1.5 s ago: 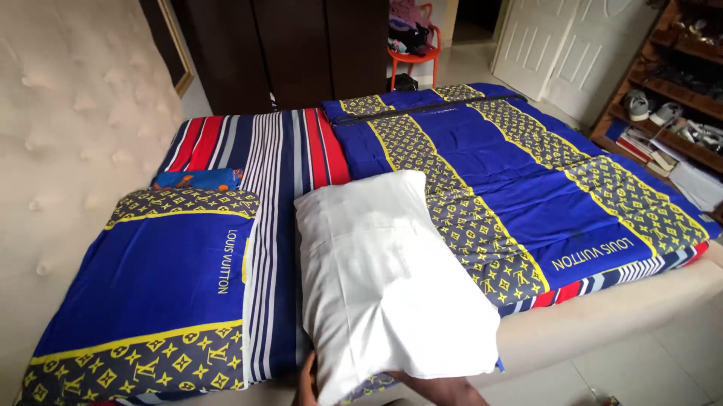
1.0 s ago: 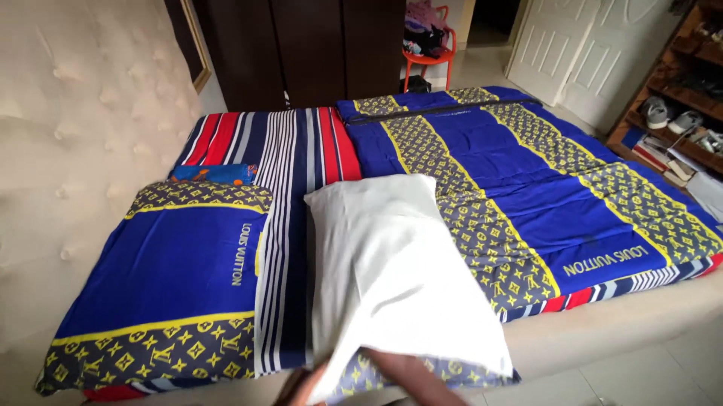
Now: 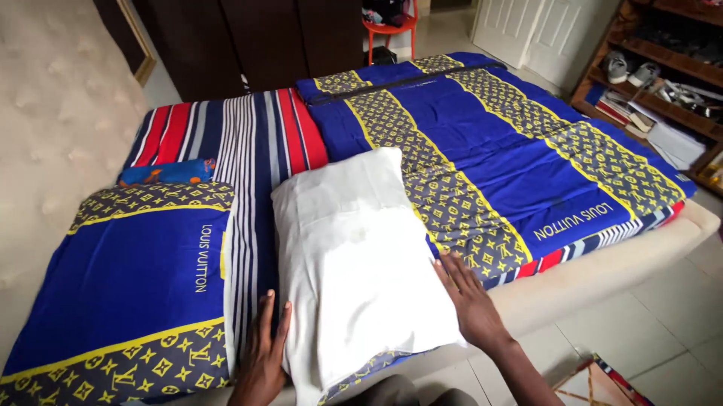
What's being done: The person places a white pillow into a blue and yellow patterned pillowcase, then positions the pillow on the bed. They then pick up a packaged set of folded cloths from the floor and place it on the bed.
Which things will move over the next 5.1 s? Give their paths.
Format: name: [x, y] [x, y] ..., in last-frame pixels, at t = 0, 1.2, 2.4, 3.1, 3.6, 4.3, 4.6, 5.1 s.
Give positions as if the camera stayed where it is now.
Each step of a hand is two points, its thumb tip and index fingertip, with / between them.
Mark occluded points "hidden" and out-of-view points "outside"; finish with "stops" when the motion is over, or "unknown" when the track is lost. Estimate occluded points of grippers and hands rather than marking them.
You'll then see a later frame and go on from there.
pillow in blue and yellow patterned pillowcase with white back: [359, 271] [415, 85] [497, 89] [476, 79] [470, 75] [464, 67] [470, 48] [453, 60]
left hand: [265, 359]/[290, 305] [287, 129]/[286, 120] [389, 45]/[393, 48] [350, 32]/[366, 44] [350, 57]/[353, 56] [335, 27]/[351, 46] [325, 30]/[342, 51] [319, 52]/[340, 65]
right hand: [473, 300]/[437, 263] [489, 1]/outside [609, 14]/[604, 6] [645, 11]/[651, 15] [635, 4]/outside [629, 11]/[628, 15] outside outside

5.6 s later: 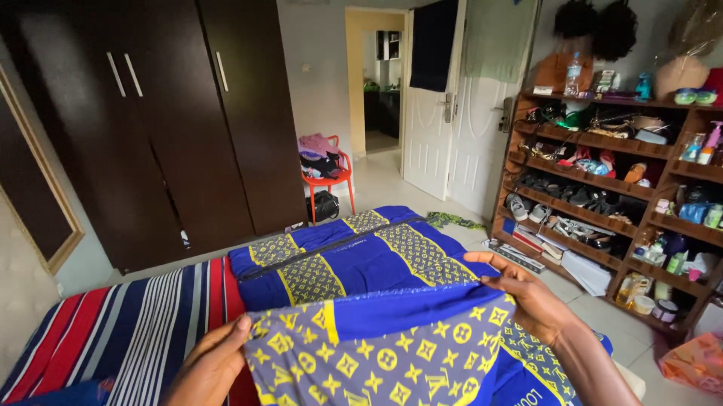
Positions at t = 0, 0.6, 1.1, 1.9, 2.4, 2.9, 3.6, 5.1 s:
pillow in blue and yellow patterned pillowcase with white back: [378, 355] [370, 380] [365, 399] outside [389, 357] outside outside outside
left hand: [245, 318]/[268, 316] [255, 318]/[263, 310] [263, 330]/[285, 343] [311, 357]/[295, 336] unknown
right hand: [480, 282]/[463, 258] [472, 269]/[459, 259] [452, 365]/[425, 311] [386, 400]/[399, 359] [400, 278]/[433, 288] [453, 376]/[446, 382] [394, 396]/[393, 361] [375, 399]/[375, 365]

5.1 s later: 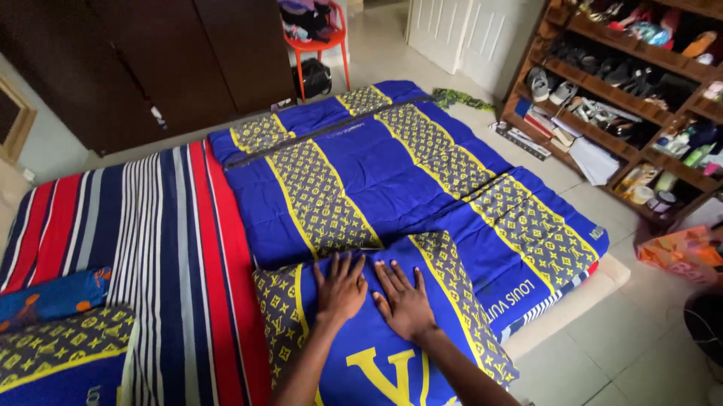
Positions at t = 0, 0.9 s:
left hand: [362, 276]/[362, 254] [364, 341]/[350, 310]
right hand: [376, 294]/[376, 263] [379, 354]/[374, 322]

